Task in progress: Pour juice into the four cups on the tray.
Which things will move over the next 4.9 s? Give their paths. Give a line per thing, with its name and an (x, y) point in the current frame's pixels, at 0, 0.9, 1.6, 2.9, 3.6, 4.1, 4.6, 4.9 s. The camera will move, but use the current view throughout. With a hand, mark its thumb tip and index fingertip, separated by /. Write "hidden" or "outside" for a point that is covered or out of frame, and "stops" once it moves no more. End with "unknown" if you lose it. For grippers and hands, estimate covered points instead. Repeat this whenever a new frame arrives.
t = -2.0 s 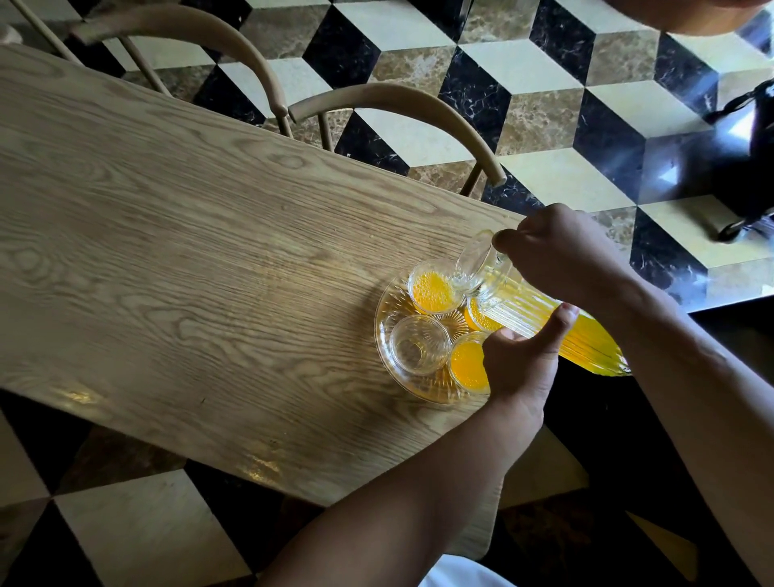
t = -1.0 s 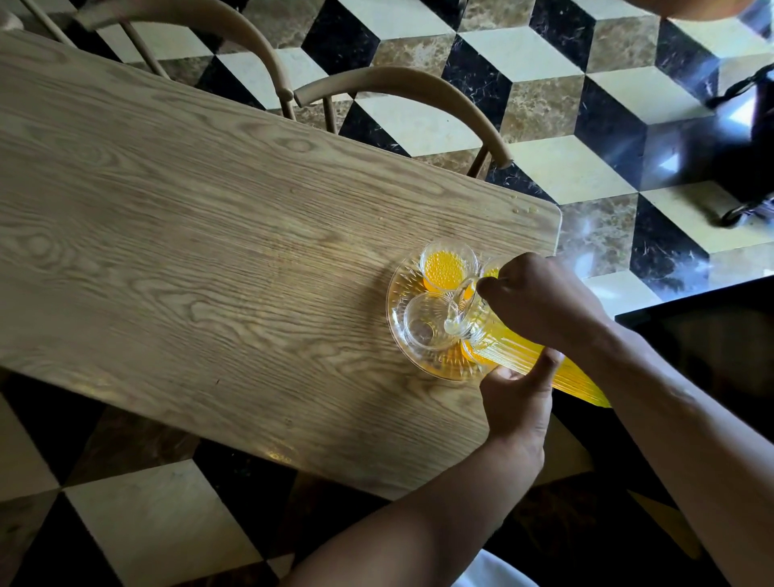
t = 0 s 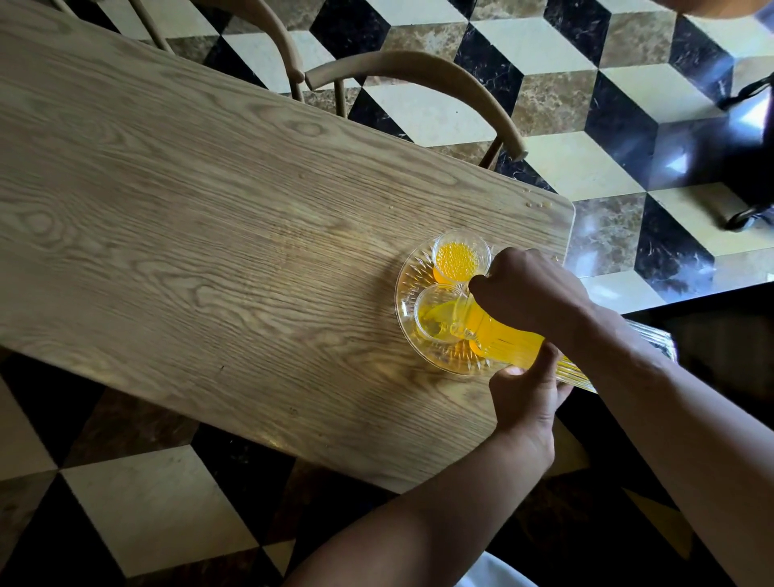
ribbed clear glass pitcher: (550, 346) (566, 342) (569, 333) (553, 373) (523, 472) (396, 432) (312, 280) (338, 216)
right hand: (484, 281)/(512, 298) (485, 283)/(504, 293) (473, 281)/(490, 291) (507, 273)/(528, 301) (533, 389)/(534, 452) (391, 428)/(394, 455) (290, 270)/(295, 295) (304, 237)/(297, 243)

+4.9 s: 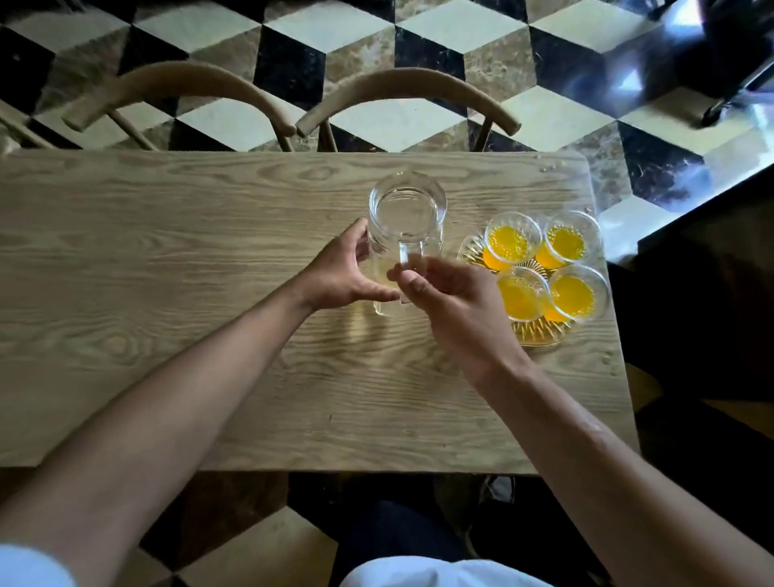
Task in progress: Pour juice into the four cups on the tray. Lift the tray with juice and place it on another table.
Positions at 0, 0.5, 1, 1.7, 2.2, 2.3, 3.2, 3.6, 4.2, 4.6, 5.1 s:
ribbed clear glass pitcher: (405, 244) (402, 231) (398, 226) (392, 233) stops
left hand: (393, 298)/(387, 242) (391, 285)/(392, 231) (391, 285)/(388, 229) (382, 301)/(361, 223) (446, 351)/(380, 303) (473, 367)/(405, 320) (466, 310)/(452, 293) (456, 287)/(440, 274) (458, 276)/(458, 275) (457, 280)/(449, 277) (453, 287)/(455, 280)
right hand: (403, 275)/(395, 282) (392, 276)/(386, 262) (392, 266)/(388, 255) (467, 295)/(466, 264) (600, 324)/(599, 297) (620, 329)/(615, 301) (625, 307)/(620, 292) (600, 293)/(597, 287) (589, 276)/(589, 284) stops

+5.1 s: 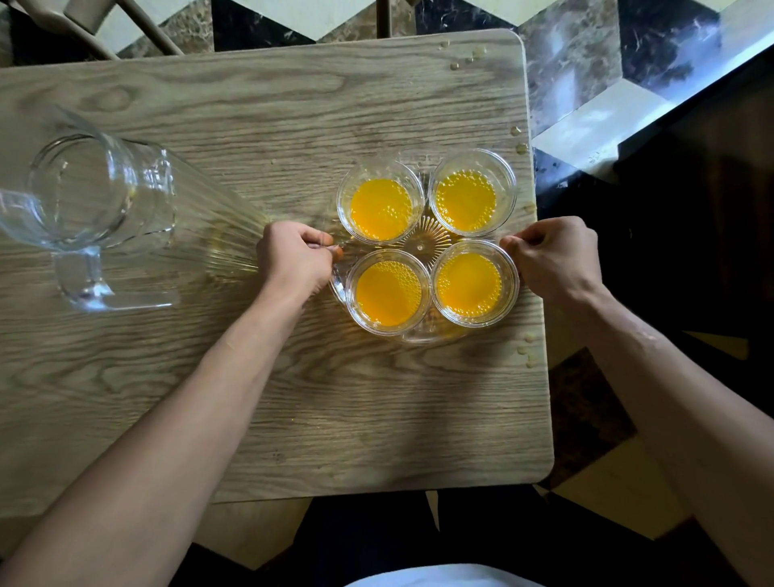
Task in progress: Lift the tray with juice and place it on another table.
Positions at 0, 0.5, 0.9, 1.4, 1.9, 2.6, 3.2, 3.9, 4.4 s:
round glass tray with four cups: (422, 247) (423, 256) (429, 278) (419, 353) (369, 439) outside outside outside outside
left hand: (339, 253)/(333, 247) (333, 266)/(331, 261) (337, 300)/(332, 297) (332, 393)/(332, 383) (304, 510)/(300, 516) outside outside outside outside
right hand: (505, 236)/(506, 250) (509, 247)/(512, 259) (517, 262)/(522, 267) (503, 312)/(509, 313) (432, 368)/(442, 374) (248, 508)/(266, 513) outside outside outside

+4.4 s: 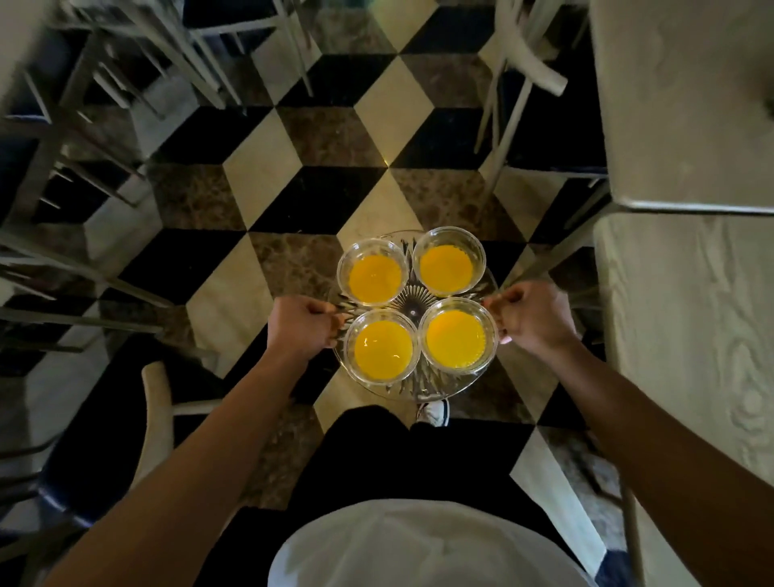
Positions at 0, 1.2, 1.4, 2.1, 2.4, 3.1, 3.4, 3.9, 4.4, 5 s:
round glass tray with four cups: (416, 313) (385, 80) (386, 52) outside outside outside outside outside outside outside
left hand: (339, 319)/(335, 319) (321, 88)/(320, 82) (324, 63)/(322, 57) outside outside outside outside outside outside outside
right hand: (489, 297)/(492, 310) (444, 68)/(443, 71) (443, 40)/(443, 45) outside outside outside outside outside outside outside

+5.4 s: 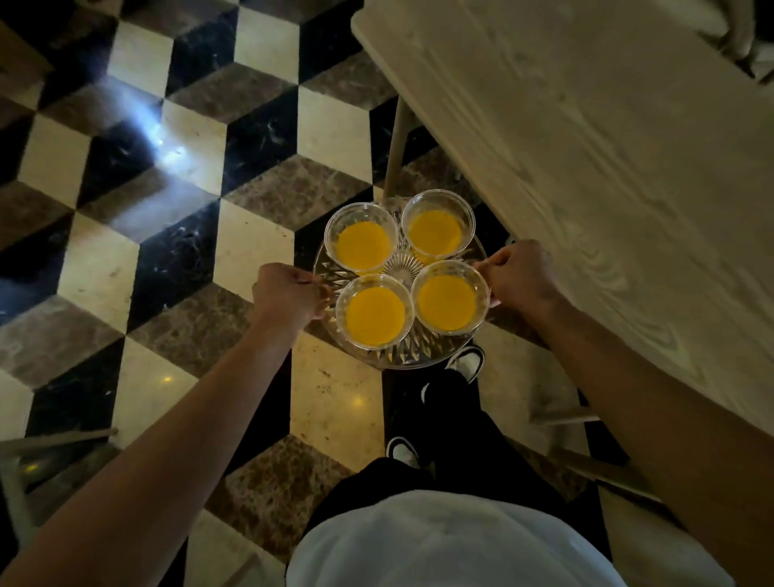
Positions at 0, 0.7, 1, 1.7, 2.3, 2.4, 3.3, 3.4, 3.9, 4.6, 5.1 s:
round glass tray with four cups: (403, 281) (520, 159) (570, 135) (610, 117) (618, 123) (620, 124) (616, 133) (616, 135) (615, 137) (618, 135) (621, 130)
left hand: (325, 290)/(321, 287) (445, 156)/(447, 151) (497, 120)/(494, 116) (555, 79)/(567, 72) (572, 90)/(577, 83) (574, 92)/(580, 84) (573, 102)/(576, 96) (574, 103)/(575, 98) (572, 106)/(574, 101) (577, 105)/(583, 97) (578, 93)/(579, 91)
right hand: (476, 267)/(477, 277) (589, 158)/(599, 173) (637, 147)/(639, 164) (649, 167)/(645, 171) (663, 165)/(654, 172) (664, 166)/(656, 173) (658, 173)/(654, 173) (657, 176)/(652, 178) (656, 180)/(651, 182) stops

